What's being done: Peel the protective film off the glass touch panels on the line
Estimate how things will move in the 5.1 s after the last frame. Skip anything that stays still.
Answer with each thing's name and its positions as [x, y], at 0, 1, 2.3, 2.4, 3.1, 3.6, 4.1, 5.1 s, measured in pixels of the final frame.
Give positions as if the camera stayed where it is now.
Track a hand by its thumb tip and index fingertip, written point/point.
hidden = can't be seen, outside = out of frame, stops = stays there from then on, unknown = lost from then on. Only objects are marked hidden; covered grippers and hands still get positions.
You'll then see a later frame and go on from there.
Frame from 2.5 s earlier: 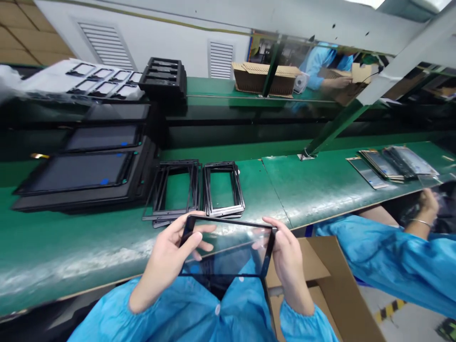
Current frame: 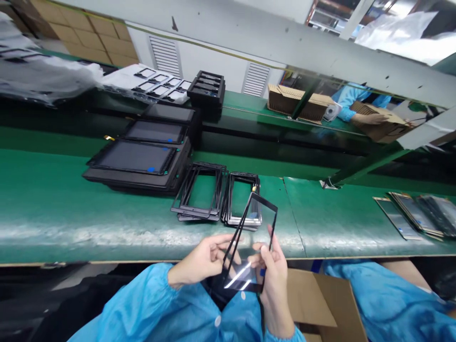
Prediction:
glass touch panel with black border: [252, 243] [257, 249] [235, 275] [235, 276] [237, 211] [169, 94] [167, 106] [129, 105]
black plastic bezel frame: [248, 243] [255, 248] [231, 276] [231, 277] [237, 211] [169, 100] [169, 112] [143, 114]
stack of black foam sheets with panels: [146, 155] [146, 155] [146, 155] [146, 155] [146, 155] [146, 155] [146, 155] [123, 158]
left hand: [234, 269]/[243, 238] [216, 229]/[223, 232] [229, 233]/[235, 228] [228, 235]/[235, 232] [228, 243]/[223, 215] [176, 110]/[175, 105] [174, 112]/[170, 104] [56, 176]/[62, 177]
right hand: [263, 242]/[274, 227] [257, 256]/[260, 241] [267, 242]/[264, 229] [266, 243]/[263, 235] [264, 216]/[265, 217] [278, 220]/[276, 216] [251, 192]/[246, 188] unknown

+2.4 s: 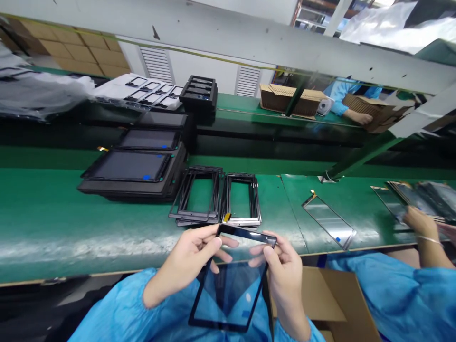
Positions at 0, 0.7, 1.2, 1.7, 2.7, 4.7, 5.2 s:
glass touch panel with black border: [232, 278] [233, 212] [157, 101] [159, 113] [120, 115] [121, 120] hidden
black plastic bezel frame: [232, 279] [235, 212] [160, 107] [161, 118] [136, 122] hidden hidden
stack of black foam sheets with panels: [139, 161] [139, 161] [139, 161] [139, 161] [121, 168] [112, 176] [112, 176]
left hand: [226, 236]/[233, 233] [226, 245]/[220, 218] [167, 116]/[166, 111] [166, 118]/[162, 110] [52, 190]/[58, 191] unknown
right hand: [264, 242]/[262, 234] [262, 215]/[263, 216] [277, 218]/[276, 213] [247, 192]/[243, 189] unknown

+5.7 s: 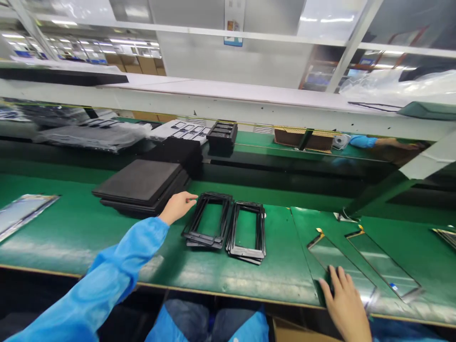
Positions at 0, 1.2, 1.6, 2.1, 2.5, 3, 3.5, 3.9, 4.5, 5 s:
glass touch panel with black border: [342, 271] [261, 313] [259, 314] [253, 300] [252, 296] [252, 296] [254, 300] [253, 295] [253, 296] [238, 313]
black plastic bezel frame: [209, 218] [240, 277] [240, 284] [249, 293] [251, 292] [251, 293] [250, 294] [252, 294] [253, 294] [238, 315]
left hand: [196, 196]/[194, 196] [227, 246]/[234, 233] [227, 253]/[235, 239] [232, 255]/[236, 239] [232, 253]/[235, 235] [234, 252]/[236, 236] [234, 254]/[237, 237] [233, 252]/[235, 236] [234, 253]/[237, 237] [226, 267]/[230, 252]
right hand: [324, 281]/[328, 267] [274, 289]/[280, 267] [273, 288]/[279, 267] [265, 290]/[278, 270] [263, 286]/[276, 269] [264, 288]/[276, 269] [266, 289]/[278, 270] [264, 289]/[279, 270] [264, 292]/[277, 271] [269, 267]/[268, 259]

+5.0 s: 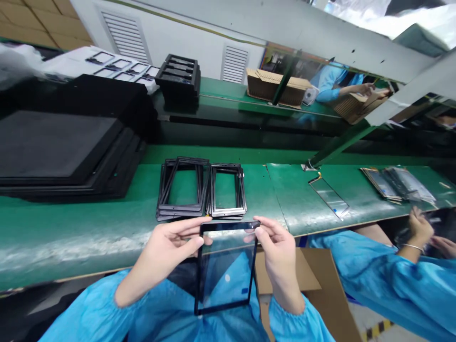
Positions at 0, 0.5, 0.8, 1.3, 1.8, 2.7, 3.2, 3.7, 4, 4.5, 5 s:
glass touch panel with black border: [227, 267] [219, 266] [216, 245] [216, 251] [218, 263] [222, 272] [227, 268] [226, 247] [226, 258] [163, 214] [30, 140]
black plastic bezel frame: [227, 268] [219, 267] [216, 246] [216, 252] [218, 264] [221, 273] [227, 269] [226, 248] [226, 259] [162, 215] [30, 142]
left hand: [211, 237]/[213, 219] [214, 247]/[226, 216] [195, 225]/[190, 210] [194, 231]/[185, 215] [212, 238]/[222, 233] [217, 235]/[223, 223] [223, 256]/[234, 231] [204, 227]/[202, 200] [219, 232]/[225, 227] [130, 184]/[129, 160] unknown
right hand: [257, 225]/[254, 217] [246, 231]/[238, 221] [269, 222]/[257, 231] [267, 224]/[258, 240] [255, 238]/[251, 234] [257, 225]/[245, 246] [244, 232]/[235, 236] [268, 233]/[266, 227] [268, 238]/[266, 233] [264, 225]/[257, 207] [268, 225]/[263, 216]

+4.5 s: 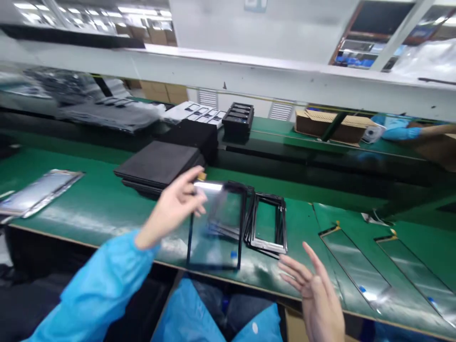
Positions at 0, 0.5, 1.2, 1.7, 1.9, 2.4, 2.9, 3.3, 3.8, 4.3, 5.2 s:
glass touch panel with black border: [217, 226] [161, 158] stops
black plastic bezel frame: [217, 227] [161, 159] stops
glass touch panel with black border: [355, 267] [355, 267] [333, 291] [317, 303] [290, 300] [282, 297] [283, 286] [280, 282] [283, 290] [289, 298] [273, 279]
black plastic bezel frame: hidden [230, 208] [231, 204] [264, 266] [266, 277] [269, 282] [271, 283] [271, 280] [270, 293] [269, 302] [259, 285]
right hand: [311, 270]/[301, 247] [314, 274]/[307, 261] [327, 309]/[329, 291] [327, 299]/[341, 279] [302, 291]/[311, 269] [292, 286]/[301, 266] [289, 287]/[302, 265] [287, 285]/[301, 264] [315, 274]/[321, 251] [301, 268]/[295, 261] [323, 280]/[306, 287]

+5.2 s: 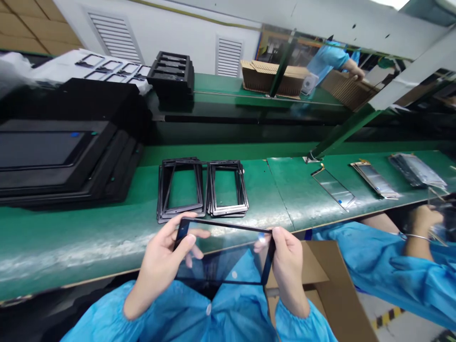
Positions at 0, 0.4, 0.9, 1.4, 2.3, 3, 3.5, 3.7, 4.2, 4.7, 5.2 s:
glass touch panel with black border: [222, 252] [224, 259] [220, 266] [223, 274] [229, 252] [244, 235] [248, 239] [247, 239] [246, 237] [245, 239] [234, 251]
black plastic bezel frame: [222, 253] [224, 260] [220, 267] [223, 275] [229, 253] [244, 236] [248, 240] [247, 240] [246, 238] [245, 240] [234, 252]
left hand: [196, 230]/[192, 216] [214, 236]/[225, 224] [223, 235]/[233, 225] [215, 233]/[221, 223] [205, 228]/[202, 210] [222, 240]/[229, 230] [225, 248]/[233, 237] [226, 249]/[231, 237] [226, 267]/[233, 234] [225, 268]/[230, 237] [221, 242]/[224, 212]
right hand: [274, 226]/[263, 235] [260, 237]/[255, 232] [254, 234]/[240, 224] [261, 229]/[247, 245] [269, 232]/[267, 226] [254, 229]/[265, 209] [259, 230]/[277, 206] [258, 230]/[277, 206] [257, 228]/[273, 208] [256, 230]/[272, 209] [246, 236]/[261, 212]

